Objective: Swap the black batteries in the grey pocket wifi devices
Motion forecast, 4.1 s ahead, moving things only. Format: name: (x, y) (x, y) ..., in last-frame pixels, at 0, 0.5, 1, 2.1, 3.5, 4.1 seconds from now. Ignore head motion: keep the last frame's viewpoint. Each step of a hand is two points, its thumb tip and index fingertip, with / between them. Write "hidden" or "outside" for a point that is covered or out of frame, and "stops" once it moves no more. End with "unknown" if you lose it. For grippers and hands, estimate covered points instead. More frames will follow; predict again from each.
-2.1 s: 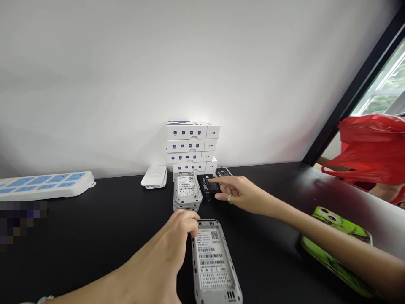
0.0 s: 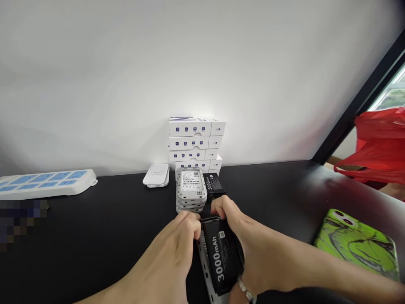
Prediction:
grey pocket wifi device: (220, 262) (221, 264) (222, 270) (202, 180) (209, 185) (230, 281)
black 3000mAh battery: (222, 254) (228, 202) (214, 182) (217, 183) stops
left hand: outside/(206, 244) outside/(202, 246) (231, 299)/(209, 235) (185, 207)/(178, 202) (183, 250)/(168, 267) outside/(195, 258)
right hand: (241, 302)/(220, 231) (233, 208)/(228, 187) (217, 194)/(211, 182) (235, 224)/(246, 227) (215, 181)/(237, 188) (222, 233)/(247, 249)

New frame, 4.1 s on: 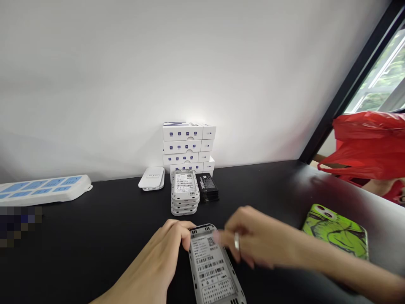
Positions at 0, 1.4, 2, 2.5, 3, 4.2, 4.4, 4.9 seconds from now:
grey pocket wifi device: (184, 184) (184, 184) (184, 184) (184, 184) (184, 184) (212, 270) (210, 269) (208, 267)
grey pocket wifi device: (215, 267) (212, 269) (214, 270) (251, 210) hidden (224, 179) stops
black 3000mAh battery: (204, 184) (204, 184) (204, 184) (204, 184) (204, 184) (204, 184) (206, 186) (216, 195)
black 3000mAh battery: (206, 182) (210, 265) (212, 267) (250, 205) hidden (222, 177) stops
left hand: outside/(188, 254) outside/(186, 244) outside/(189, 245) outside/(196, 244) outside/(201, 228) outside/(200, 223) outside/(200, 224) outside/(198, 214)
right hand: (213, 230)/(236, 244) outside/(204, 242) outside/(199, 244) (276, 236)/(233, 198) unknown

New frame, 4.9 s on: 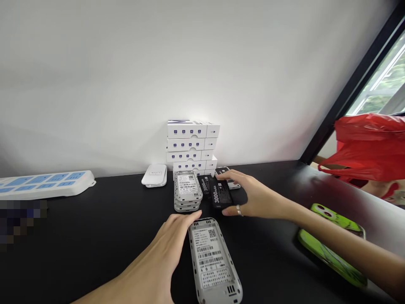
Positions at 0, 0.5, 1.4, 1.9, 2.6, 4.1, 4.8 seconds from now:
grey pocket wifi device: (214, 260) (215, 260) (256, 184) (244, 175) stops
grey pocket wifi device: (188, 185) (188, 185) (188, 185) (188, 185) (215, 212) (212, 263) (258, 217)
black 3000mAh battery: (220, 193) (213, 252) (255, 181) (243, 174) stops
black 3000mAh battery: (205, 183) (205, 183) (205, 183) (205, 183) (205, 183) (210, 257) (258, 213)
left hand: (207, 301)/(202, 210) outside/(192, 213) outside/(197, 219) (209, 297)/(200, 224) (196, 255)/(183, 220) outside/(193, 218) outside/(197, 221)
right hand: (224, 213)/(216, 181) (217, 292)/(201, 223) (268, 202)/(252, 178) (244, 179)/(239, 166) (222, 205)/(243, 211) (222, 296)/(201, 229) (274, 245)/(243, 196)

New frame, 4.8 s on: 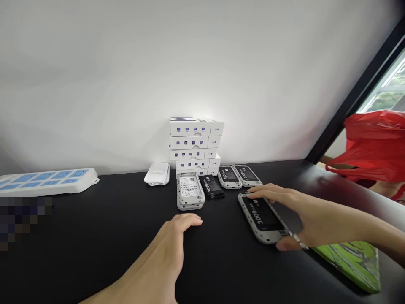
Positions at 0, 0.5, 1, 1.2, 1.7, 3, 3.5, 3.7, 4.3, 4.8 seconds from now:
grey pocket wifi device: (264, 218) (282, 214) stops
grey pocket wifi device: (190, 189) (190, 189) (216, 212) (221, 272) (223, 277) (250, 256) (247, 209) (244, 205) stops
grey pocket wifi device: hidden hidden (188, 193) (188, 193) (188, 193) (188, 193) (188, 193) (188, 193) (214, 256) (216, 259)
black 3000mAh battery: (264, 214) (278, 208) stops
black 3000mAh battery: (211, 186) (211, 186) (211, 186) (211, 186) (215, 187) (249, 250) (246, 205) stops
left hand: outside/(200, 220) outside/(201, 223) (217, 301)/(192, 215) outside/(200, 218) outside/(210, 226) outside/(202, 221) outside/(204, 223) outside/(201, 226) (210, 285)/(191, 212) (209, 300)/(195, 217)
right hand: (279, 246)/(247, 196) (224, 208)/(219, 191) (226, 210)/(225, 198) (241, 268)/(245, 258) (214, 203)/(206, 181) (268, 299)/(219, 219) (260, 234)/(231, 198) (224, 223)/(208, 197) (232, 277)/(194, 208) (217, 209)/(204, 180)

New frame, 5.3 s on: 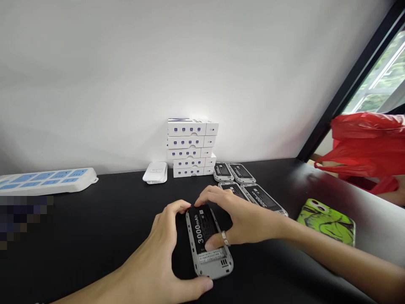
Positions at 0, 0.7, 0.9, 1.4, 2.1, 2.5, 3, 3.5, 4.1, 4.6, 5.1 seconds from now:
grey pocket wifi device: (232, 189) (232, 189) (232, 189) (214, 202) (202, 237) (199, 233) (200, 233) (183, 205) (181, 191) stops
grey pocket wifi device: (209, 241) (249, 265) (257, 265) (257, 265) (257, 265) (257, 265) (257, 265) (257, 265) (257, 265) (227, 265) (216, 263)
black 3000mAh battery: (232, 189) (232, 189) (232, 189) (215, 199) (202, 228) (209, 189) (205, 188) (203, 185) stops
black 3000mAh battery: (205, 229) (249, 264) (256, 262) (256, 262) (256, 262) (256, 262) (256, 262) (256, 262) (256, 262) (226, 266) (213, 259)
left hand: (203, 273)/(187, 208) (211, 265)/(194, 215) (210, 261)/(194, 216) (199, 240)/(184, 204) (202, 268)/(183, 206) (201, 262)/(182, 204) (200, 261)/(183, 204) (180, 222)/(176, 197) (181, 222)/(178, 194) (210, 280)/(194, 213) outside/(202, 221)
right hand: (207, 251)/(196, 208) outside/(217, 233) (255, 239)/(231, 197) (226, 224)/(209, 191) (209, 256)/(204, 210) (203, 182)/(200, 179) (202, 200)/(197, 180) (194, 247)/(195, 231) (213, 264)/(205, 228) (199, 262)/(210, 224) (195, 265)/(206, 234)

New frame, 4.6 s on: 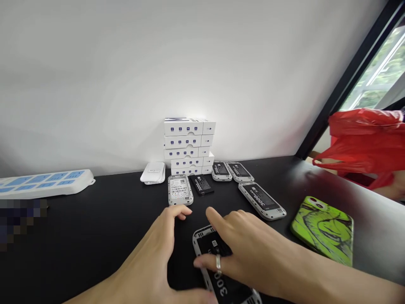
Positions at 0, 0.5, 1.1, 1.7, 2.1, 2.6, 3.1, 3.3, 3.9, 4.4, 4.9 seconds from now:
grey pocket wifi device: (261, 200) (261, 200) (261, 200) (261, 200) (261, 200) (261, 200) (261, 204) (255, 207) (207, 261) (201, 254) (201, 242)
grey pocket wifi device: (223, 266) (211, 265) (202, 255) (203, 253) (194, 209) (179, 189) stops
black 3000mAh battery: (261, 197) (261, 197) (261, 197) (261, 197) (261, 197) (261, 199) (261, 201) (255, 204) (206, 255) (201, 245) (205, 174)
black 3000mAh battery: (222, 267) (209, 260) (212, 183) (201, 181) stops
left hand: (207, 281)/(190, 213) outside/(198, 221) (198, 291)/(189, 215) (196, 288)/(190, 217) (192, 256)/(183, 234) (187, 264)/(196, 248) (187, 266)/(197, 249) (190, 266)/(199, 247) (197, 301)/(197, 227) (193, 293)/(190, 225) (193, 275)/(186, 224)
right hand: (196, 263)/(207, 223) (191, 266)/(203, 234) (207, 173)/(210, 176) (198, 185)/(203, 186) (199, 195)/(215, 209) (188, 180)/(206, 188) (279, 229)/(251, 195) (273, 234)/(250, 195) outside/(209, 239) (222, 249)/(202, 219) (210, 173)/(208, 172)

